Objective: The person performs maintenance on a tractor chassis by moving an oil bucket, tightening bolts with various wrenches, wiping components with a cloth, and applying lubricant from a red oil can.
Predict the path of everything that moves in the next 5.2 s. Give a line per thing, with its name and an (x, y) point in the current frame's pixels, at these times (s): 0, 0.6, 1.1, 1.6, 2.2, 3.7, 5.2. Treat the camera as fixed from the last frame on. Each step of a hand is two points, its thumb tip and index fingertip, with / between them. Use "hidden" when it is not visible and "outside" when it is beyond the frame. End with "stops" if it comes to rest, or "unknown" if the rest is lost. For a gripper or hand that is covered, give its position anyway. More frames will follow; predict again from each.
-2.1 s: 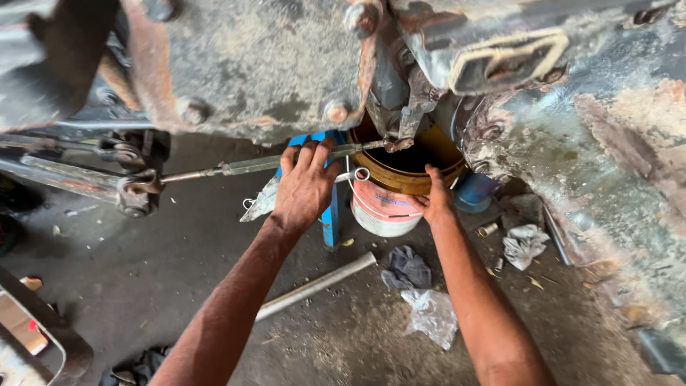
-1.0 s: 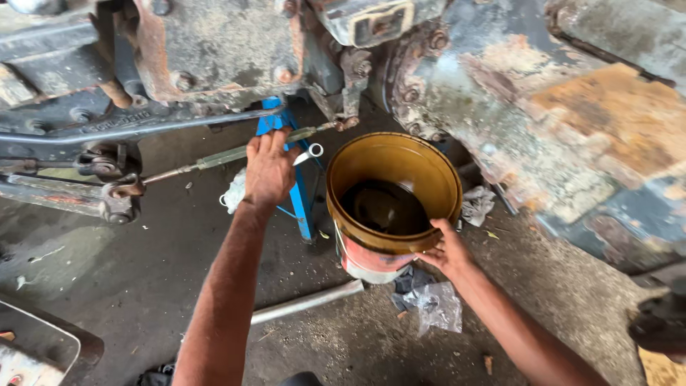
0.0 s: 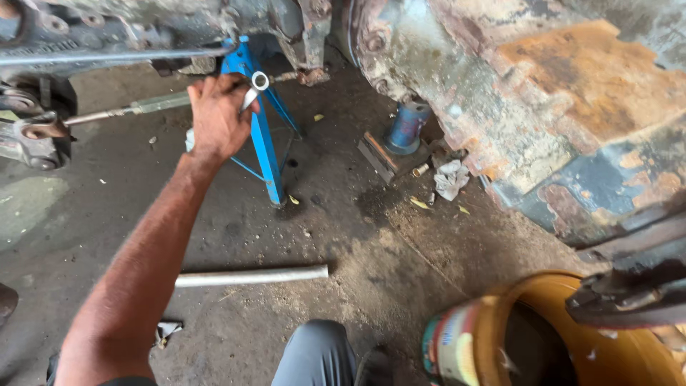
yellow oil bucket: (541, 338) outside outside outside hidden hidden hidden
ring wrench with yellow band: (247, 101) (223, 104) (250, 105) (271, 110) (264, 118) (263, 102) (216, 98)
grey-white rag: (451, 179) (451, 179) (451, 179) (451, 179) (451, 179) (356, 177) (252, 105)
small white cloth: (191, 139) (189, 138) (188, 136) (210, 144) (205, 133) (207, 139) hidden
left hand: (247, 112)/(253, 107) (219, 120)/(233, 118) (246, 119)/(255, 114) (271, 122)/(270, 108) (257, 112)/(259, 106) (268, 107)/(268, 90) (221, 100)/(222, 100)
right hand: (511, 288)/(513, 292) (520, 369)/(516, 370) (453, 334)/(449, 335) (405, 258)/(405, 257) (430, 203)/(438, 185) (382, 188)/(380, 186) (285, 78)/(282, 68)

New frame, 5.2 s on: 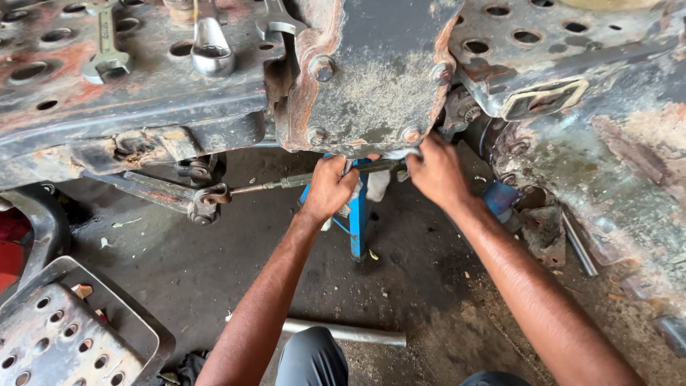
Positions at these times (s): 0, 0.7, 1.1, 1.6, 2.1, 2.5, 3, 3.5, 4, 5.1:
ring wrench with yellow band: (347, 168) (348, 167) (348, 167) (349, 161) (327, 175) (340, 175) (367, 176) (362, 166) stops
grey-white rag: (381, 180) (375, 197) (375, 187) (383, 162) (377, 178) (321, 207) (350, 223) (331, 228) (329, 222) (329, 222)
small white cloth: hidden hidden hidden hidden hidden (303, 173) (301, 187) hidden hidden hidden
left hand: (352, 171)/(352, 170) (352, 172)/(352, 175) (355, 171)/(357, 163) (353, 169)/(369, 153) (339, 176)/(361, 152) (341, 183)/(366, 163) (353, 184)/(372, 159) (352, 179)/(362, 154) stops
right hand: (410, 155)/(408, 144) (401, 170)/(398, 159) (397, 173)/(384, 156) (398, 153)/(397, 146) (356, 179)/(350, 181) (340, 191)/(341, 185) (398, 172)/(406, 155) (394, 157)/(392, 164) (400, 160)/(398, 160) (399, 155)/(399, 163)

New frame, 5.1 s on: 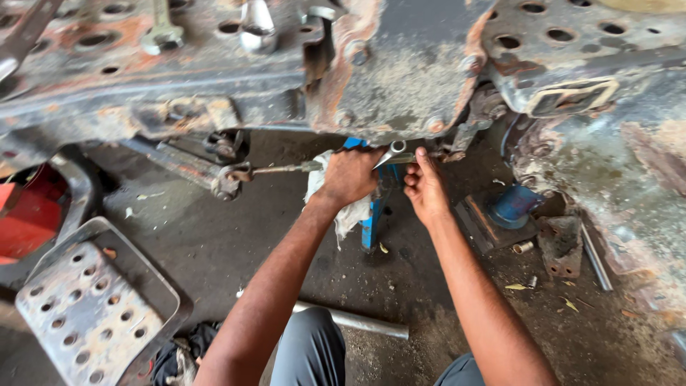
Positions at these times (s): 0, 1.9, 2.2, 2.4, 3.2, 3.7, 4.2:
ring wrench with yellow band: (383, 160) (273, 175) (289, 164) (292, 159) (285, 159) stops
grey-white rag: (347, 212) (254, 249) (263, 221) (276, 204) (273, 215) stops
silver double open-end wrench: hidden outside (352, 10) (421, 204) (311, 200) (307, 195) (309, 213)
left hand: (370, 173)/(386, 147) (275, 184)/(271, 164) (281, 170)/(282, 153) (284, 171)/(290, 150) (288, 170)/(293, 162) stops
right hand: (422, 153)/(421, 161) outside outside (343, 224)/(335, 225) (301, 204)/(300, 191) (304, 206)/(300, 190) (300, 205)/(303, 207)

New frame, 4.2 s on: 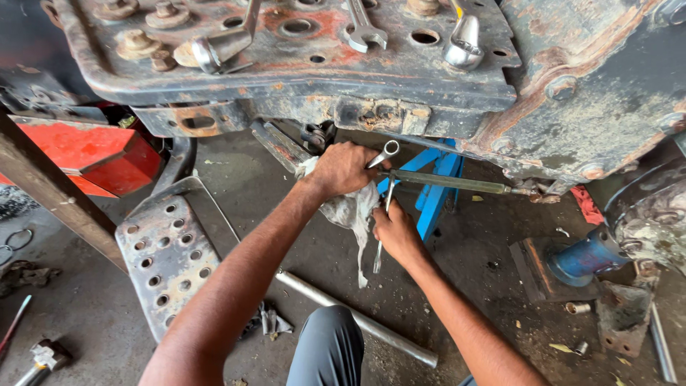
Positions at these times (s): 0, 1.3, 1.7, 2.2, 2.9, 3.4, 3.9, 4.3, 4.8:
silver double open-end wrench: (384, 220) (386, 191) (382, 235) (394, 249) (385, 220) (407, 225) (417, 197) (407, 216) (413, 220)
right hand: (377, 210)/(378, 212) (383, 183)/(382, 177) (382, 219)/(379, 222) (387, 229)/(387, 220) (381, 223)/(387, 227) (401, 227)/(403, 219) (408, 194)/(411, 191) (409, 192)/(405, 201) (420, 193)/(410, 201)

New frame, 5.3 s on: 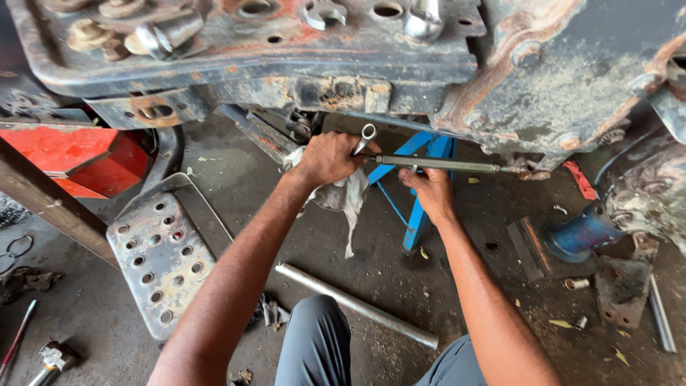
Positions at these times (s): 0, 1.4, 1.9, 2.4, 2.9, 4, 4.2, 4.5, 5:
ring wrench with yellow band: (358, 148) (361, 148) (358, 147) (359, 147) (339, 172) (336, 168) (333, 167) (335, 170) (334, 241)
grey-white rag: (343, 195) (344, 196) (343, 195) (340, 192) (340, 197) (340, 197) (338, 197) (339, 197) (361, 251)
silver double open-end wrench: (415, 174) (408, 179) (406, 181) (377, 213) (376, 202) stops
left hand: (365, 162)/(375, 149) (366, 161)/(377, 151) (366, 162)/(377, 146) (363, 159)/(375, 148) (361, 162)/(375, 150) (370, 162)/(388, 151) (367, 162)/(388, 151) (360, 162)/(385, 150) (338, 244)/(341, 233)
right hand: (406, 172)/(404, 167) (403, 177)/(400, 172) (398, 183)/(397, 176) (373, 189)/(367, 198) (374, 188)/(369, 192) (374, 172)/(369, 181) (374, 171)/(369, 181) (376, 173)/(368, 180) (380, 175)/(367, 178)

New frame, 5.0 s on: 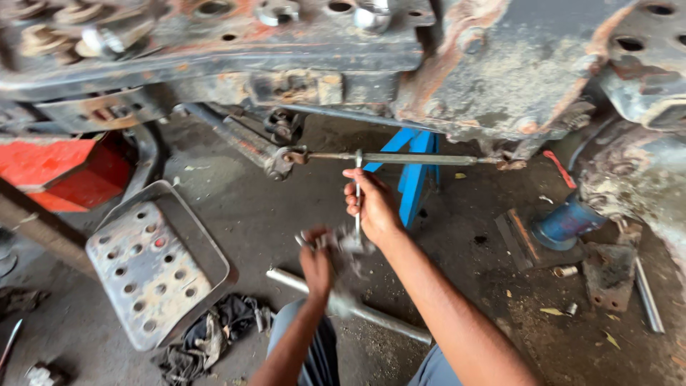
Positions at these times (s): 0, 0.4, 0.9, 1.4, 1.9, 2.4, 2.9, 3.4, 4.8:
ring wrench with yellow band: (319, 240) (393, 314) (401, 315) (410, 316) (419, 317) stops
grey-white rag: (347, 249) (372, 313) stops
silver double open-end wrench: (358, 197) (358, 203) (356, 172) (356, 171) (435, 226) (466, 189) (472, 184) (470, 190) (473, 173)
left hand: (323, 243)/(325, 231) (383, 334)/(376, 333) (474, 173)/(446, 166) (476, 172)/(465, 150) (476, 174)/(477, 150) (457, 176)/(468, 151) (468, 176)/(461, 151) (463, 175)/(461, 150) (458, 169)/(452, 162)
right hand: (359, 172)/(347, 175) (360, 173)/(348, 176) (359, 175)/(344, 172) (359, 180)/(342, 172) (432, 204)/(427, 209) (461, 182)/(458, 189) (463, 186)/(465, 186) (463, 209)/(458, 206) (459, 178)/(469, 169)

